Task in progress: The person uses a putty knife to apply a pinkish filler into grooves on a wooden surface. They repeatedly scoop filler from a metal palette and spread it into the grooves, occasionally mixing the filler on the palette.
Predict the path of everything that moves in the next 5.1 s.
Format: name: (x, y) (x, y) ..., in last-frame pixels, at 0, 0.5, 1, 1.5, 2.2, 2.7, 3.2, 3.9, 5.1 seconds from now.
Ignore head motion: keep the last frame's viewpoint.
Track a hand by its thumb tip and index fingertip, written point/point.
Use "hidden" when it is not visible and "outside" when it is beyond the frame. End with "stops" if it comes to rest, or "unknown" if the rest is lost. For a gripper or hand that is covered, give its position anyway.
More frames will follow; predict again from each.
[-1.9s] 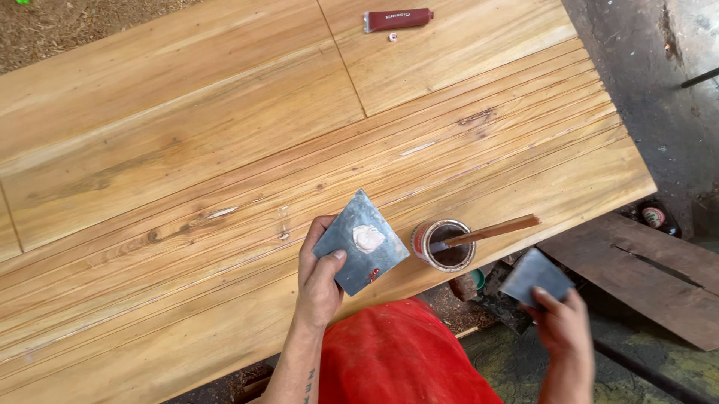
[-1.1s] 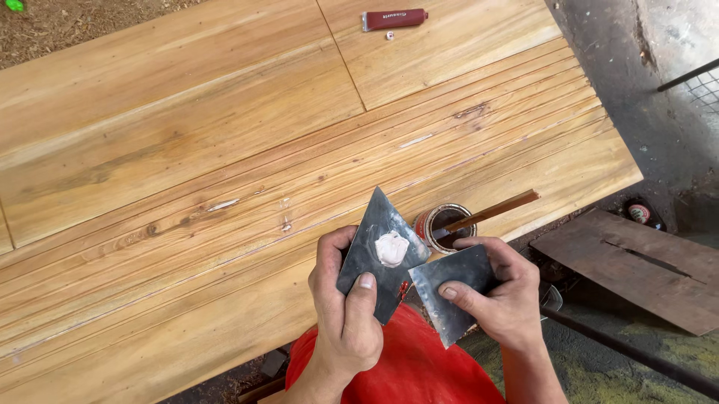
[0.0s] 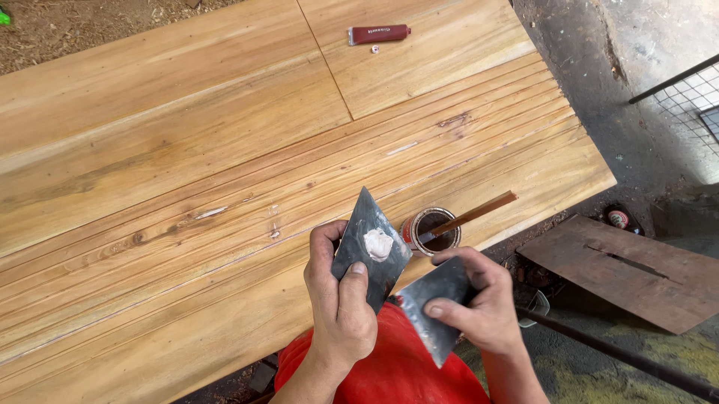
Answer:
metal palette plate with pink filler: (372, 249) (373, 256) (362, 266) (357, 266) (353, 272) (362, 272) (361, 271) (341, 322) outside
plain metal putty scraper blade: (437, 307) (463, 272) (420, 275) (409, 266) (416, 268) (425, 264) (418, 259) (401, 316) outside
left hand: (356, 272)/(357, 233) (357, 270)/(370, 240) (348, 282)/(360, 248) (345, 279)/(353, 249) (343, 286)/(354, 255) (349, 284)/(360, 255) (348, 281)/(357, 254) (333, 334)/(339, 305) outside
right hand: (428, 306)/(433, 260) (464, 278)/(480, 266) (458, 303)/(418, 279) (438, 286)/(399, 272) (442, 282)/(404, 270) (457, 277)/(414, 266) (449, 274)/(412, 262) (437, 311)/(391, 312) outside

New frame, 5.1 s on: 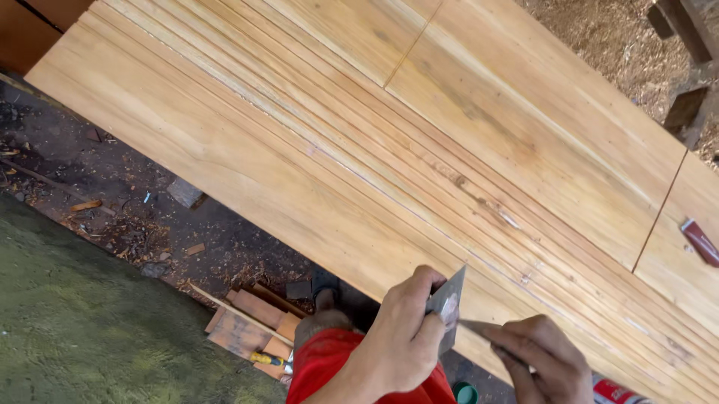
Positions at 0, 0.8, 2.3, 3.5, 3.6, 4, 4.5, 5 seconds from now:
metal palette plate with pink filler: (447, 307) (320, 213) (174, 81) (189, 98) (188, 100) (206, 126) (213, 125) (217, 130)
plain metal putty scraper blade: (492, 337) (384, 223) (265, 132) (232, 122) (203, 129) (230, 119) (238, 121) (245, 127)
left hand: (442, 312)/(444, 302) (303, 214)/(317, 196) (155, 73)/(177, 76) (164, 89)/(197, 84) (164, 93)/(198, 86) (180, 114)/(217, 105) (184, 111)/(218, 104) (190, 113)/(223, 108)
right hand: (494, 349)/(489, 328) (389, 234)/(376, 214) (265, 143)/(263, 123) (244, 147)/(222, 105) (225, 161)/(193, 116) (251, 148)/(229, 106) (250, 143)/(238, 112) (253, 161)/(245, 128)

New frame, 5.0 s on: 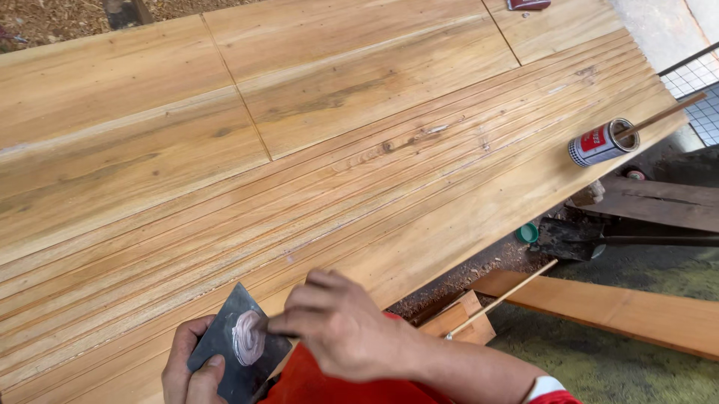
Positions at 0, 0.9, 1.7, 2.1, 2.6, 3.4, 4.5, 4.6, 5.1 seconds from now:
metal palette plate with pink filler: (239, 342) (259, 337) (263, 328) (262, 326) (272, 324) (259, 329) (277, 321) (275, 321) (280, 314)
plain metal putty scraper blade: (281, 327) (317, 326) (319, 306) (322, 325) (332, 325) (322, 308) (328, 293) (325, 323) (330, 326)
left hand: (214, 363)/(219, 325) (241, 354)/(248, 324) (245, 340)/(253, 313) (244, 336)/(252, 309) (257, 330)/(262, 307) (240, 341)/(251, 314) (256, 333)/(265, 306) (257, 331)/(266, 305) (263, 323)/(274, 300)
right hand: (313, 335)/(283, 328) (332, 327)/(296, 326) (328, 317)/(300, 312) (332, 315)/(306, 310) (333, 319)/(315, 313) (323, 310)/(308, 308) (336, 297)/(313, 292) (345, 318)/(314, 313) (348, 324)/(316, 320)

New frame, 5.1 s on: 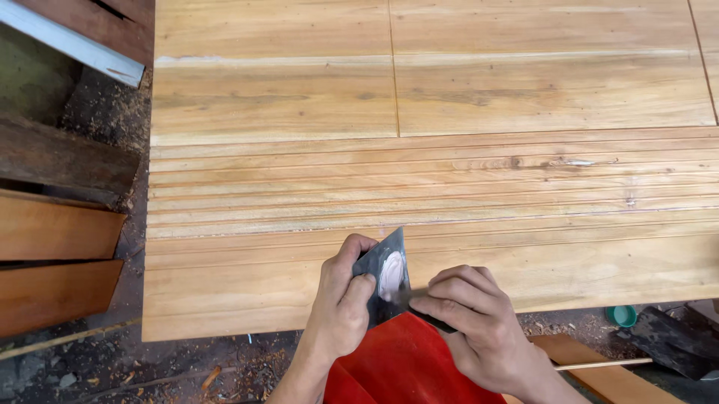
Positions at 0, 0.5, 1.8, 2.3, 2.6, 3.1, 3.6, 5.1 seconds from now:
metal palette plate with pink filler: (384, 276) (390, 276) (399, 274) (392, 257) (394, 258) (389, 265) (394, 272) (400, 271)
plain metal putty scraper blade: (425, 307) (431, 308) (468, 311) (469, 285) (450, 320) (495, 297) (504, 281) (464, 263)
left hand: (369, 277)/(381, 261) (372, 278)/(384, 260) (372, 247)/(395, 234) (370, 253)/(382, 233) (368, 251)/(378, 232) (361, 249)/(381, 238) (364, 264)/(383, 240) (380, 278)/(387, 261)
right hand: (440, 314)/(417, 297) (457, 324)/(428, 301) (460, 293)/(456, 265) (481, 289)/(498, 276) (454, 321)/(472, 310) (499, 280)/(509, 256) (498, 263)/(515, 225) (472, 278)/(468, 254)

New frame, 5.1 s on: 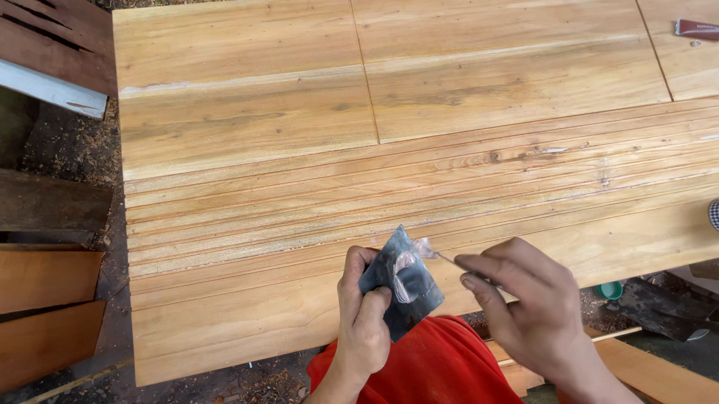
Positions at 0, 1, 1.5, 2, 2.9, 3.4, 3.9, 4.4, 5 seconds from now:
metal palette plate with pink filler: (400, 282) (393, 278) (388, 276) (392, 282) (386, 272) (385, 278) (378, 281) (385, 271) (394, 266)
plain metal putty scraper blade: (462, 267) (435, 302) (436, 305) (443, 278) (426, 288) (460, 300) (452, 300) (469, 272) (450, 296)
left hand: (380, 292)/(386, 274) (376, 295)/(380, 275) (375, 293)/(379, 272) (376, 294)/(379, 273) (370, 282)/(372, 268) (351, 273)/(365, 256) (341, 264)/(361, 250) (349, 264)/(373, 237) (365, 254)/(379, 234)
right hand: (471, 280)/(465, 258) (463, 325)/(433, 289) (435, 304)/(426, 291) (449, 283)/(439, 267) (438, 294)/(428, 290) (463, 306)/(473, 294) (446, 330)/(447, 319) (475, 242)/(468, 222) (447, 268)/(444, 262)

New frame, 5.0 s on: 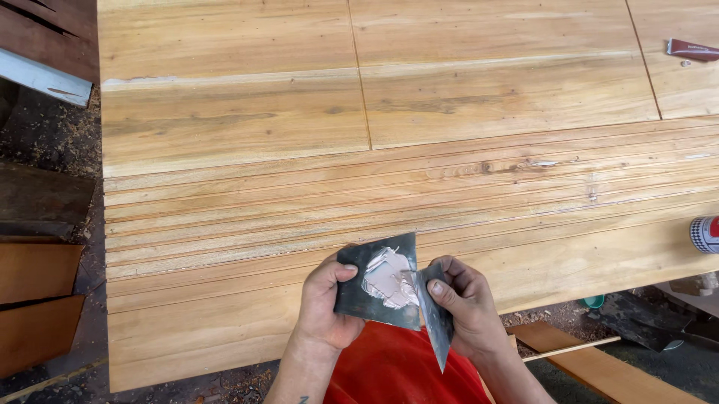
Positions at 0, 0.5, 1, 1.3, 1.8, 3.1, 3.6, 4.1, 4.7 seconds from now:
metal palette plate with pink filler: (380, 281) (365, 272) (362, 256) (365, 264) (405, 298) (416, 324) (420, 317) (406, 313) (388, 284)
plain metal putty scraper blade: (435, 311) (440, 282) (423, 339) (476, 271) (441, 272) (468, 290) (460, 289) (440, 296) (428, 314)
left hand: (350, 267)/(366, 247) (342, 273)/(343, 253) (334, 258)/(334, 247) (335, 266)/(343, 240) (375, 283)/(389, 265) (401, 303)/(409, 291) (410, 269)/(420, 272) (402, 248)/(412, 290) (377, 245)/(385, 258)
right hand: (433, 283)/(430, 276) (449, 283)/(461, 272) (429, 337)/(443, 326) (493, 256)/(496, 242) (448, 251)/(439, 243) (460, 282)/(468, 248) (451, 280)/(461, 249) (431, 288)/(437, 258) (421, 311)/(427, 281)

